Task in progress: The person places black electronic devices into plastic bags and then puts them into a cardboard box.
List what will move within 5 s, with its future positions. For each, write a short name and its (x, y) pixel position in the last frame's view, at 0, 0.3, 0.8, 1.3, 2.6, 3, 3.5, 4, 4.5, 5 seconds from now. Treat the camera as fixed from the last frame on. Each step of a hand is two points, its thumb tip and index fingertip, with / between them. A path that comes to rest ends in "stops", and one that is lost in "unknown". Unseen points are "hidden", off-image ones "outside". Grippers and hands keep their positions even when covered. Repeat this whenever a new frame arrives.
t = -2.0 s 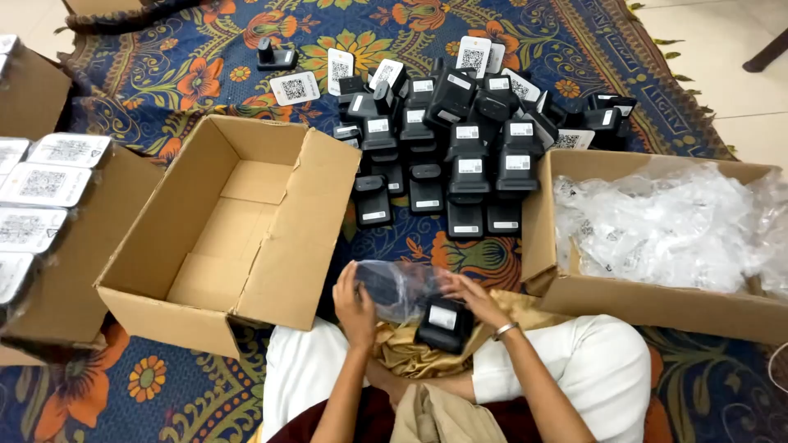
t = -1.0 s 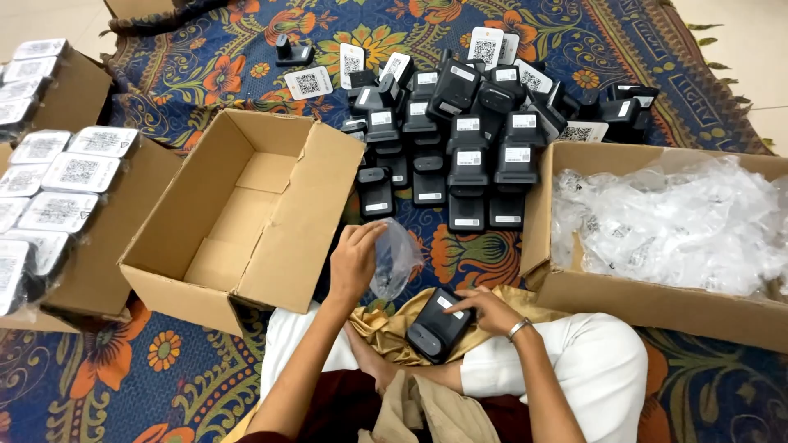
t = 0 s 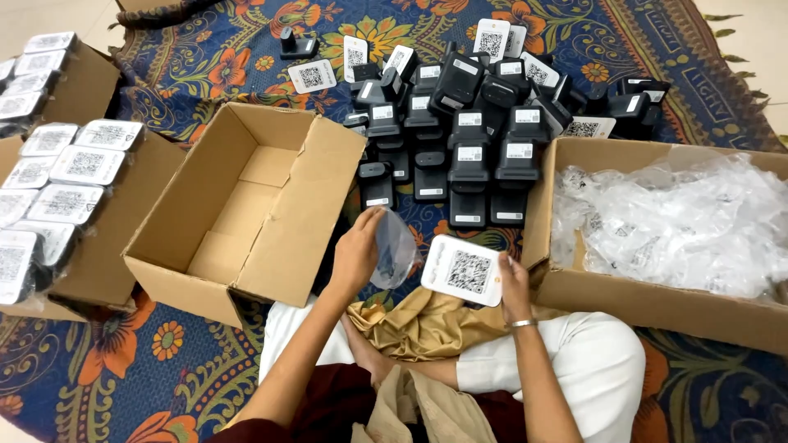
black device with white QR face: (463, 271) (473, 270) (458, 260) (452, 266) (433, 280) (429, 273) (455, 293) (442, 284) (436, 305) (440, 294)
clear plastic bag: (393, 249) (425, 261) (410, 280) (415, 275) (436, 275) (425, 260) (443, 276) (435, 275) (433, 285) (442, 266)
left hand: (371, 235)/(380, 209) (419, 247)/(437, 223) (416, 251)/(440, 226) (418, 251)/(440, 226) (466, 298)/(474, 251) (403, 253)/(393, 219) (393, 271)/(399, 259) (381, 254)/(389, 253) (381, 255)/(387, 254) (401, 269)/(394, 235)
right hand: (503, 255)/(489, 260) (517, 253)/(489, 249) (501, 254)/(479, 255) (486, 255)/(471, 257) (451, 279)/(456, 271) (438, 285)/(432, 274) (464, 270)/(461, 272) (477, 272)/(475, 271) (468, 257)/(471, 251) (480, 246)/(494, 231)

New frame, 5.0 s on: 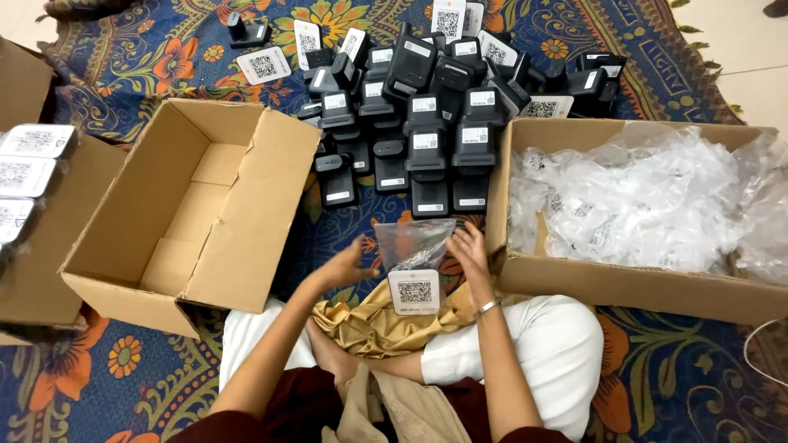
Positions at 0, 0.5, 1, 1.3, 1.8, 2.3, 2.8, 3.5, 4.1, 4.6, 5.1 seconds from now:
black device with white QR face: (414, 290) (416, 291) (424, 297) (427, 302) (434, 299) (418, 303) (365, 279) (370, 265) (329, 268) (168, 268) (192, 243)
clear plastic bag: (414, 262) (416, 265) (426, 281) (428, 289) (432, 284) (419, 297) (358, 273) (361, 263) (322, 266) (158, 270) (185, 245)
open cardboard box: (190, 214) (190, 214) (190, 214) (190, 214) (190, 214) (190, 214) (190, 214) (202, 220) (173, 251) (110, 327) (110, 311)
left hand: (374, 267)/(365, 232) (398, 242)/(386, 234) (422, 257)/(420, 256) (415, 266)/(415, 266) (441, 308)/(438, 277) (427, 283)/(412, 271) (344, 287)/(343, 292) (270, 239)/(231, 225) (232, 294)/(225, 281) (173, 321)/(186, 309) (204, 256)/(212, 255)
right hand: (451, 239)/(466, 222) (440, 247)/(434, 243) (440, 249)/(430, 239) (431, 258)/(423, 267) (438, 259)/(432, 262) (451, 292)/(453, 286) (375, 311)/(381, 291) (375, 293)/(377, 277) (338, 295)/(341, 277) (187, 283)/(189, 256) (225, 278)/(214, 231)

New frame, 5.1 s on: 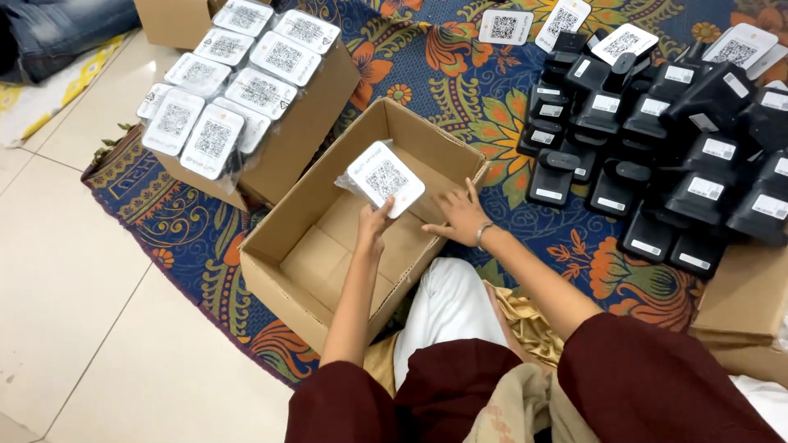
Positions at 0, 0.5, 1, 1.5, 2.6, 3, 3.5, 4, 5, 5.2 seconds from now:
black device with white QR face: (385, 180) (394, 165) stops
clear plastic bag: (379, 180) (389, 165) (390, 164) (395, 170) stops
open cardboard box: (357, 228) (354, 226) (351, 229) (347, 243) (365, 232) stops
clear plastic bag with recycling print: hidden hidden hidden hidden hidden hidden (768, 279) (580, 255) (626, 289) (652, 308)
left hand: (393, 197)/(392, 196) (403, 182)/(392, 186) (404, 181)/(386, 186) (432, 213)/(428, 207) (748, 322)/(775, 309) (725, 320)/(755, 308) (630, 308)/(626, 291) (606, 308)/(603, 246) (599, 276)/(598, 274) (635, 296)/(641, 287)
right hand: (423, 230)/(429, 183) (430, 258)/(425, 215) (426, 264)/(419, 222) (431, 237)/(428, 214) (723, 310)/(719, 308) (713, 306)/(705, 306) (725, 324)/(725, 299) (621, 304)/(627, 281) (710, 309)/(703, 285) (650, 314)/(654, 282)

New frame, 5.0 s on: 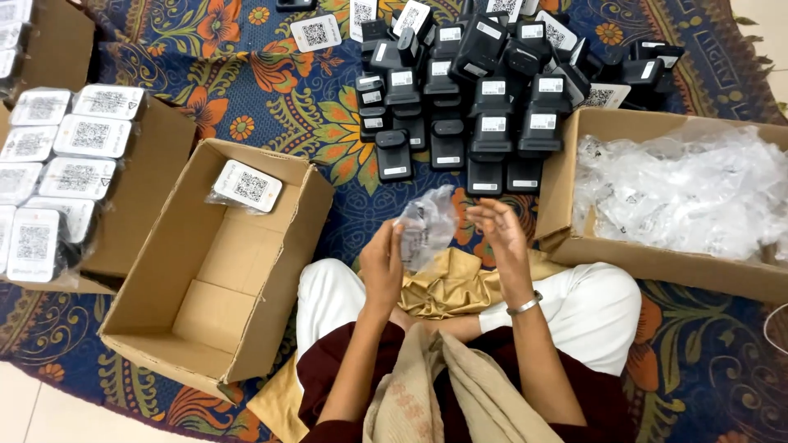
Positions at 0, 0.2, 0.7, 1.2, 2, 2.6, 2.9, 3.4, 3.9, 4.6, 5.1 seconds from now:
clear plastic bag with recycling print: (425, 228) (454, 234) (417, 200) (429, 207) (459, 234) (441, 246) (437, 247) (472, 216) (464, 223) (448, 247) (438, 246)
left hand: (397, 226)/(402, 224) (427, 232)/(431, 222) (356, 219)/(372, 212) (374, 225)/(390, 219) (414, 242)/(402, 217) (361, 220)/(367, 236) (366, 218)/(373, 223) (415, 247)/(407, 229) (394, 243)/(390, 226) (480, 277)/(461, 241) (423, 257)/(432, 241)
right hand: (487, 219)/(485, 200) (458, 239)/(462, 210) (510, 219)/(492, 216) (482, 230)/(475, 228) (531, 222)/(529, 222) (532, 229)/(510, 230) (514, 234)/(489, 218) (551, 224)/(530, 197) (527, 234)/(515, 209) (514, 245)/(474, 226) (473, 264)/(460, 232)

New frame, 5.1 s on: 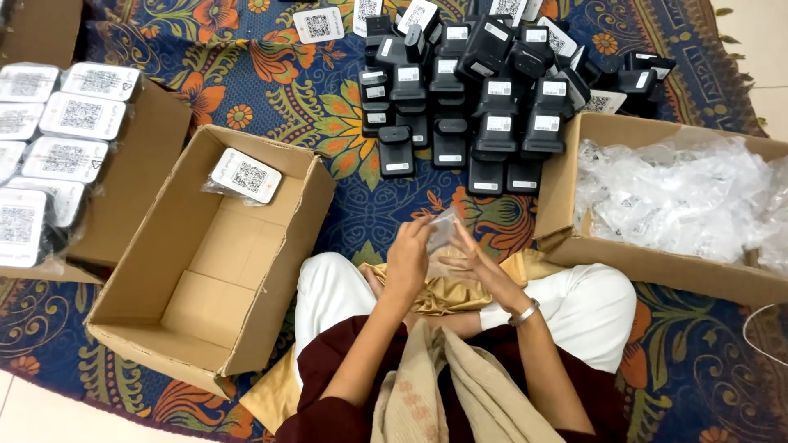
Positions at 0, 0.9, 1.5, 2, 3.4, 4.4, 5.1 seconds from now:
clear plastic bag with recycling print: (441, 234) (361, 164) (371, 167) (388, 185) (429, 197) (427, 209) (463, 216)
black device with white QR face: (395, 151) (419, 152) (423, 208) (443, 248) (481, 213) (430, 214) (443, 233)
left hand: (424, 246)/(434, 230) (358, 198)/(346, 174) (367, 202)/(361, 179) (389, 224)/(396, 199) (434, 189)/(458, 164) (475, 245)/(488, 217) (440, 205)/(443, 184)
right hand: (477, 251)/(462, 221) (413, 173)/(439, 148) (412, 230)/(428, 195) (434, 275)/(453, 242) (514, 230)/(495, 214) (463, 239)/(462, 228) (462, 245)/(458, 230)

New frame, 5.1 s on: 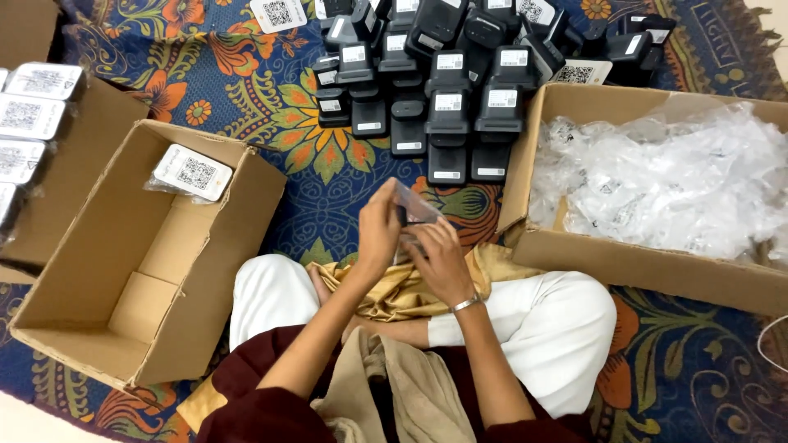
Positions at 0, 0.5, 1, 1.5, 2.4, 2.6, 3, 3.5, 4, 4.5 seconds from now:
clear plastic bag with recycling print: (415, 215) (391, 230) (388, 215) (390, 212) (408, 240) (410, 241) (433, 239) (440, 241) (412, 227) (247, 218)
black device with white QR face: (406, 234) (400, 240) (391, 240) (393, 238) (411, 253) (413, 253) (434, 248) (440, 242) (411, 228) (248, 220)
left hand: (390, 204)/(392, 181) (351, 224)/(347, 204) (358, 229)/(350, 205) (340, 166)/(325, 140) (398, 228)/(401, 222) (397, 246)/(401, 238) (430, 239)/(425, 212) (431, 233)/(424, 213) (388, 238)/(380, 230) (250, 236)/(244, 209)
right hand: (414, 247)/(410, 230) (442, 237)/(435, 232) (405, 241)/(424, 203) (396, 242)/(430, 195) (415, 217)/(411, 210) (408, 228)/(398, 221) (430, 222)/(425, 211) (469, 203)/(462, 192) (434, 243)/(458, 215) (252, 234)/(247, 172)

